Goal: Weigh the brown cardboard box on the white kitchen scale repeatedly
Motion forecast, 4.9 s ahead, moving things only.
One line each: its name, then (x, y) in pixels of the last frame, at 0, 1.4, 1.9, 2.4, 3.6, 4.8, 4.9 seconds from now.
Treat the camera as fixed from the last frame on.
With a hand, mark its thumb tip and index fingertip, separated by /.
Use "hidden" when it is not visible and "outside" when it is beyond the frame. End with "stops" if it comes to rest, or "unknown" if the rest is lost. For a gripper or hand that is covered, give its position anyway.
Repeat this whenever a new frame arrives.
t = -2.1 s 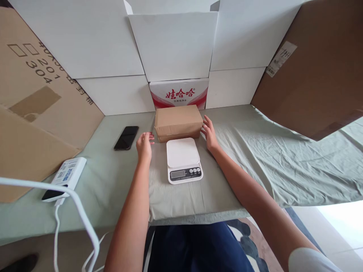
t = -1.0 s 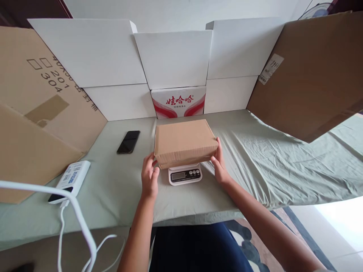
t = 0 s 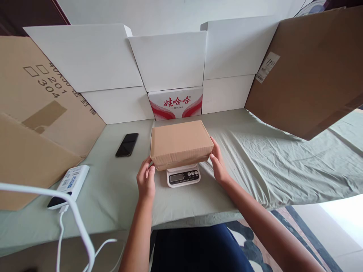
small brown cardboard box: (181, 145) (177, 121) (176, 126) (176, 128) (177, 128) (179, 143) (179, 143)
left hand: (153, 165)/(155, 157) (153, 136)/(156, 131) (155, 137)/(158, 136) unknown
right hand: (210, 153)/(210, 138) (195, 131)/(201, 117) (192, 134)/(197, 123) (199, 131)/(202, 123) (194, 136)/(196, 123) (204, 156)/(207, 139) (204, 156)/(208, 140)

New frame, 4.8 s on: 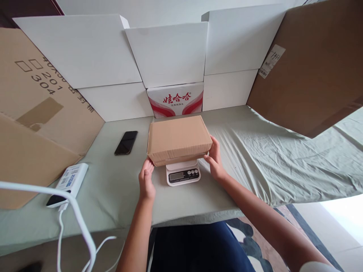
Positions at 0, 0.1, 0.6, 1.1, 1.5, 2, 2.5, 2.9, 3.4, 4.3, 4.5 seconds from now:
small brown cardboard box: (179, 141) (179, 141) (179, 143) (179, 143) (180, 143) (180, 143) (179, 142) (180, 143) (177, 115) (176, 126) (176, 126)
left hand: (145, 169)/(152, 154) (145, 170)/(151, 155) (144, 172)/(151, 156) (141, 171)/(148, 156) (143, 171)/(151, 157) (141, 172)/(150, 157) (141, 172)/(149, 157) (142, 172)/(149, 156) (142, 140)/(150, 131) (131, 137)/(140, 131) (129, 137)/(140, 131)
right hand: (204, 155)/(208, 137) (205, 155)/(208, 138) (204, 154)/(208, 139) (210, 150)/(212, 137) (207, 151)/(207, 139) (207, 151)/(208, 138) (208, 151)/(208, 138) (208, 151)/(208, 136) (199, 133)/(207, 113) (201, 129)/(209, 118) (201, 129)/(209, 119)

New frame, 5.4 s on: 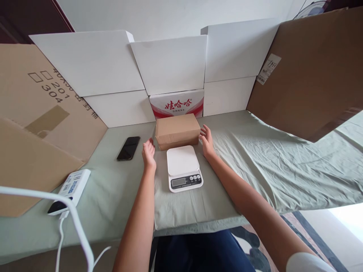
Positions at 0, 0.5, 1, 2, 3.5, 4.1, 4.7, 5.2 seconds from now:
small brown cardboard box: (178, 131) (178, 132) (178, 127) (183, 149) (182, 149) (182, 148) (182, 148) (178, 127)
right hand: (200, 136)/(203, 126) (196, 138)/(197, 127) (197, 143)/(203, 126) (211, 158)/(211, 142) (210, 159)/(209, 143) (212, 157)/(212, 142) (211, 156)/(209, 141) (196, 134)/(198, 123)

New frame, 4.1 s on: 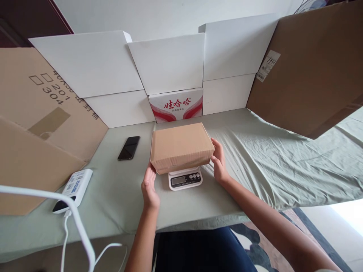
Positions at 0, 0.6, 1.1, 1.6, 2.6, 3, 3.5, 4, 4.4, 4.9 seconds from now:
small brown cardboard box: (181, 147) (181, 147) (177, 126) (176, 131) (177, 129) (182, 141) (182, 147) stops
left hand: (144, 180)/(151, 162) (144, 178)/(152, 161) (151, 138)/(157, 136) (132, 143)/(143, 137) (154, 141)/(156, 137) (155, 170)/(156, 158) (155, 174)/(155, 161) (154, 174)/(152, 161) stops
right hand: (211, 156)/(211, 140) (209, 155)/(208, 139) (195, 133)/(197, 122) (202, 135)/(206, 126) (190, 139)/(196, 124) (201, 158)/(209, 138) (204, 162)/(209, 142) (205, 160)/(209, 142) (209, 159)/(211, 142) (209, 158)/(210, 142)

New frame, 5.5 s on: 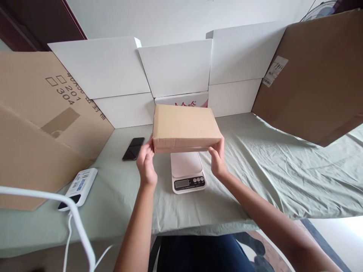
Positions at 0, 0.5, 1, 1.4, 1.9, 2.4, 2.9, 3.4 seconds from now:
small brown cardboard box: (186, 128) (181, 131) (181, 133) (181, 133) (181, 132) (185, 142) (185, 150) (185, 150)
left hand: (149, 152)/(153, 140) (158, 141)/(159, 145) (150, 142)/(154, 140) (157, 141)/(162, 139) (159, 142)/(161, 138) (161, 169)/(158, 154) (158, 176)/(158, 162) (158, 176)/(158, 163)
right hand: (209, 146)/(213, 130) (199, 139)/(201, 128) (202, 137)/(204, 129) (200, 138)/(201, 129) (199, 139)/(199, 128) (209, 158)/(212, 139) (210, 164)/(212, 144) (210, 163)/(210, 145)

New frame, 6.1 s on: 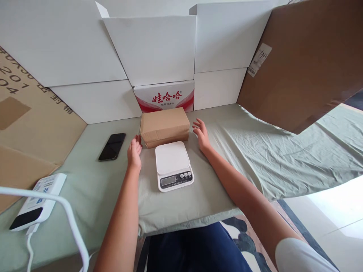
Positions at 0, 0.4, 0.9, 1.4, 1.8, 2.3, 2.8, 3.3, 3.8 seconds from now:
small brown cardboard box: (164, 128) (165, 127) (165, 127) (165, 119) (171, 142) (170, 145) stops
left hand: (132, 139)/(138, 134) (133, 139)/(140, 135) (133, 139)/(141, 136) (136, 142)/(140, 133) (134, 177)/(142, 159) (132, 179)/(140, 162) (123, 180)/(131, 160) (124, 179)/(133, 160) (129, 179)/(139, 161)
right hand: (195, 128)/(196, 119) (186, 134)/(185, 121) (185, 135)/(185, 121) (187, 133)/(190, 116) (197, 155)/(200, 135) (196, 155)/(198, 137) (204, 150)/(206, 134) (206, 148)/(202, 139) (204, 150)/(200, 137)

